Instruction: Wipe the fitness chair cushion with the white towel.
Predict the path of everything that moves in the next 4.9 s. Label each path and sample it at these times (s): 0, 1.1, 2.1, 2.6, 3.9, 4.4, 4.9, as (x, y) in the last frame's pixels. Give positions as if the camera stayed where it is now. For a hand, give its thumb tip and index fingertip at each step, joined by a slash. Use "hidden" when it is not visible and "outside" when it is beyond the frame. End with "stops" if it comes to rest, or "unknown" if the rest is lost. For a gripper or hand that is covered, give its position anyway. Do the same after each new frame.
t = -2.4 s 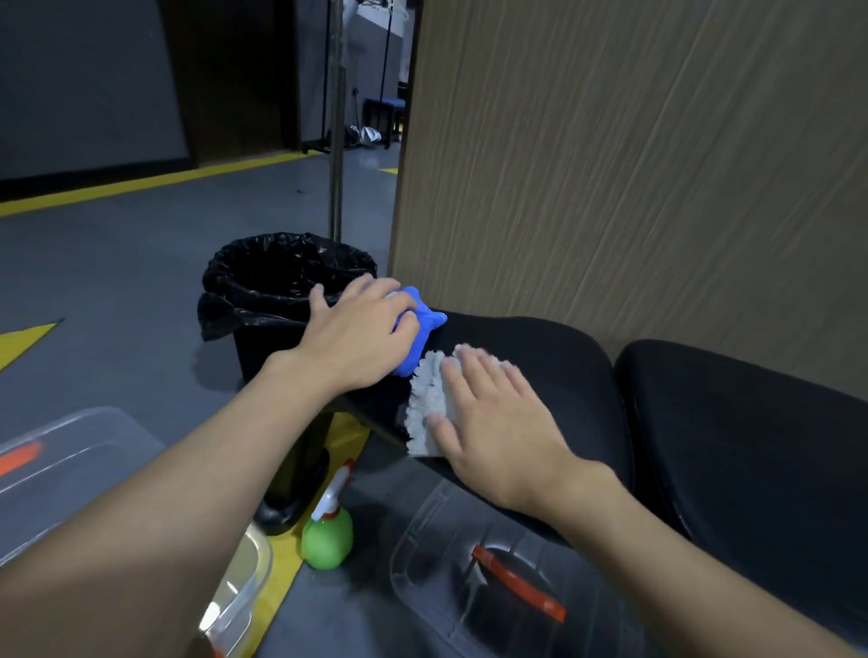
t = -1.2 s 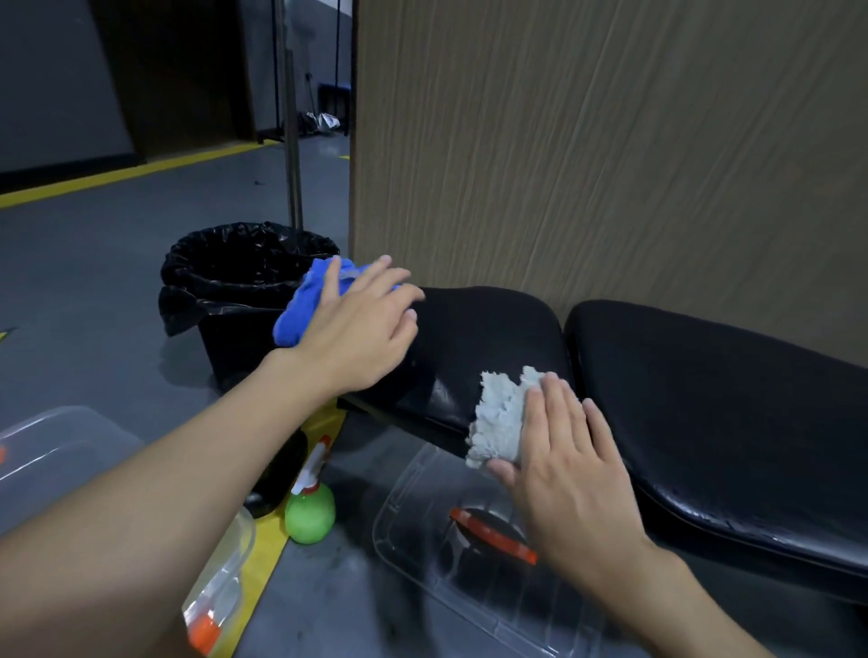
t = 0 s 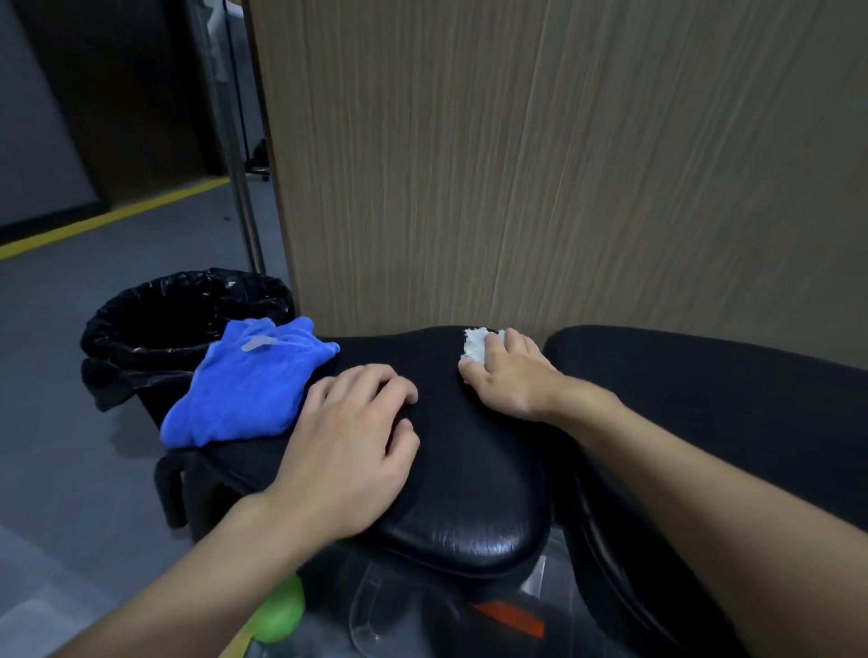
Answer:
white towel with frayed edges: (479, 346) (461, 359) (628, 497) (543, 354) (576, 332) (666, 528) (637, 412)
left hand: (406, 420)/(413, 406) (442, 413)/(452, 414) (523, 398)/(550, 395) (533, 410)/(557, 391) (601, 435)/(575, 392) (565, 419)/(571, 384) (597, 417)/(593, 380)
right hand: (462, 362)/(486, 348) (480, 371)/(470, 363) (667, 565)/(605, 463) (552, 354)/(541, 333) (588, 340)/(578, 319) (711, 611)/(632, 501) (654, 442)/(620, 389)

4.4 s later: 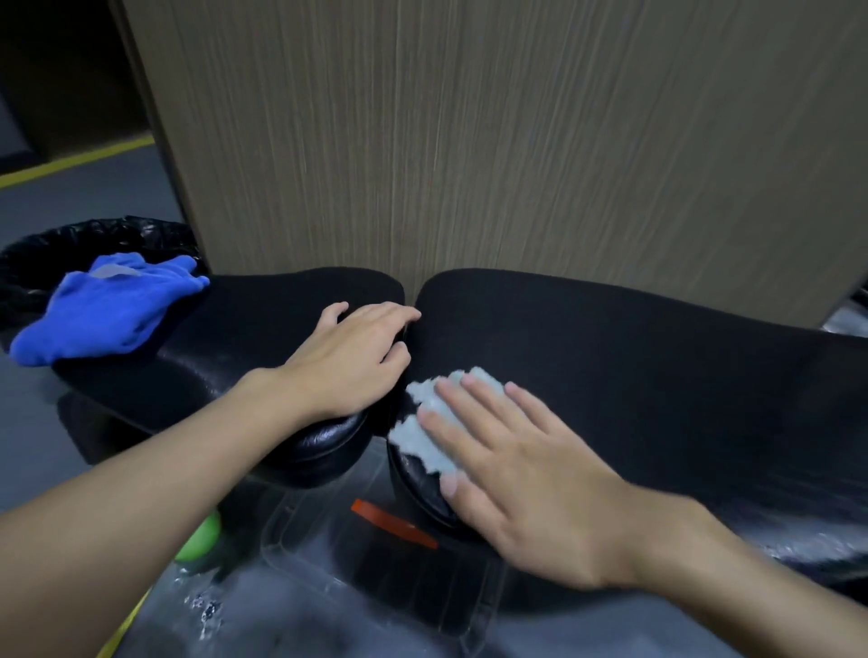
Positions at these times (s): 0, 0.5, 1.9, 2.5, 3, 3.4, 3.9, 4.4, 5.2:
white towel with frayed edges: (438, 417) (470, 336) (520, 354) (533, 297) (577, 472) (555, 329) (563, 304) (645, 474) (599, 297)
left hand: (399, 340)/(417, 312) (426, 338)/(437, 309) (480, 352)/(488, 333) (507, 358)/(495, 337) (511, 361)/(520, 346) (533, 361)/(527, 343) (543, 363)/(531, 345) (556, 364)/(562, 348) (560, 363)/(572, 350)
right hand: (448, 473)/(425, 400) (476, 359)/(463, 317) (533, 372)/(510, 329) (542, 315)/(532, 285) (605, 529)/(555, 439) (567, 350)/(551, 310) (571, 322)/(562, 291) (677, 538)/(622, 444) (607, 311)/(601, 286)

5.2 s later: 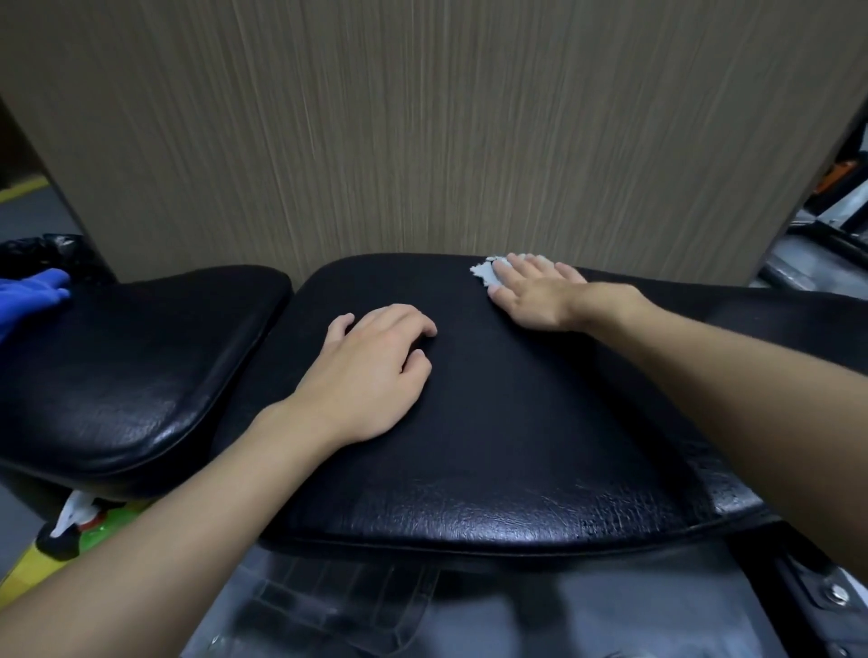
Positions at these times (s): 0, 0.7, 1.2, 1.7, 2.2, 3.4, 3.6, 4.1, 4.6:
white towel with frayed edges: (490, 273) (520, 389) (536, 273) (578, 466) (573, 283) (621, 288) (638, 307) (705, 408) (655, 286)
left hand: (417, 346)/(437, 331) (466, 347)/(484, 327) (469, 349)/(487, 331) (499, 345)/(515, 327) (527, 343)/(537, 321) (574, 339)/(585, 317) (576, 339)/(589, 317) (607, 338)/(617, 315) (611, 338)/(622, 316)
right hand: (493, 286)/(496, 261) (537, 417)/(506, 357) (542, 287)/(541, 260) (620, 525)/(565, 440) (585, 292)/(577, 265) (633, 296)/(627, 269) (645, 323)/(636, 287) (743, 438)/(685, 367) (669, 294)/(662, 270)

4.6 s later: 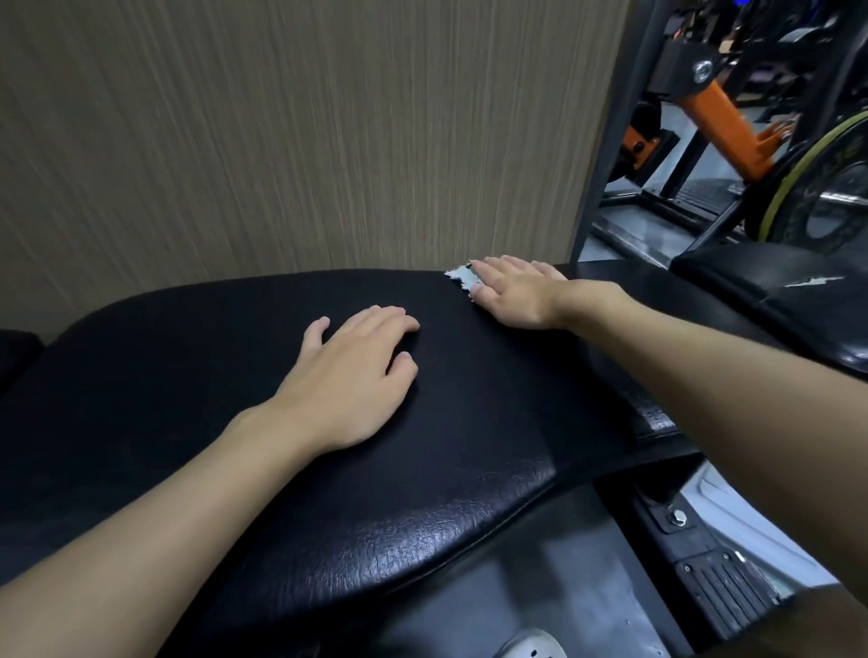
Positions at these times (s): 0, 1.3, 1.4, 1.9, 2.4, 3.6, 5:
white towel with frayed edges: (467, 278) (543, 327) (577, 367) (542, 289) (605, 350) (674, 356) (630, 274)
left hand: (402, 346)/(419, 318) (473, 341)/(478, 311) (474, 342)/(479, 315) (522, 341)/(519, 309) (522, 341)/(520, 312) (567, 347)/(577, 318) (501, 332)/(502, 308)
right hand: (475, 285)/(474, 261) (553, 344)/(541, 301) (599, 392)/(567, 337) (551, 301)/(546, 271) (624, 370)/(601, 321) (698, 381)/(671, 330) (636, 283)/(637, 265)

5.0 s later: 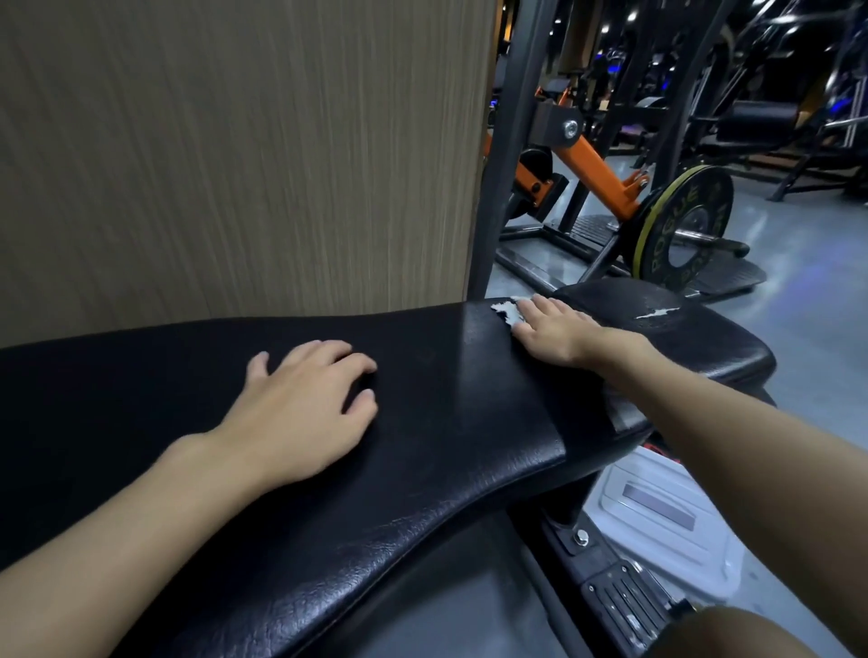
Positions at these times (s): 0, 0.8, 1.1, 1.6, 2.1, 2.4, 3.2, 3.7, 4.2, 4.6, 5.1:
white towel with frayed edges: (511, 312) (264, 329) (114, 342) outside outside (108, 387) (489, 320) (520, 345) (330, 376) (21, 439) outside
left hand: (373, 383)/(380, 356) (125, 423)/(159, 386) outside outside outside outside/(6, 460) (380, 435)/(376, 388) (307, 475)/(323, 420) outside/(28, 518) outside outside
right hand: (515, 321)/(518, 302) (273, 339)/(282, 317) (120, 355)/(140, 330) outside outside (108, 411)/(105, 372) (493, 333)/(489, 305) (517, 363)/(521, 336) (320, 400)/(335, 369) outside/(31, 412) outside

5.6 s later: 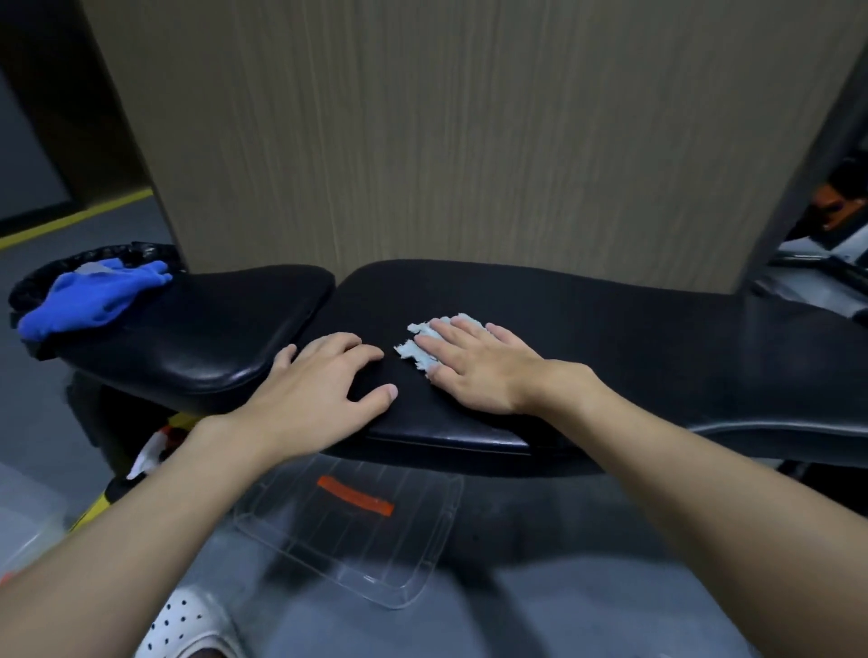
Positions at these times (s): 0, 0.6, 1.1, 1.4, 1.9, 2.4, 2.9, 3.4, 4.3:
white towel with frayed edges: (427, 343) (695, 354) outside (856, 382) (606, 370) (535, 401) (335, 391) (328, 407) (597, 421)
left hand: (395, 381)/(387, 346) (657, 399)/(645, 366) (704, 398)/(707, 371) (654, 387)/(659, 368) (502, 378)/(516, 360) (392, 371)/(419, 356) (261, 380)/(298, 364) (270, 376)/(303, 343) (469, 376)/(492, 371)
right hand: (432, 364)/(416, 333) (705, 368)/(683, 335) outside (844, 398)/(846, 369) (595, 391)/(603, 358) (547, 407)/(529, 362) (332, 397)/(342, 354) (339, 456)/(352, 388) (584, 457)/(617, 403)

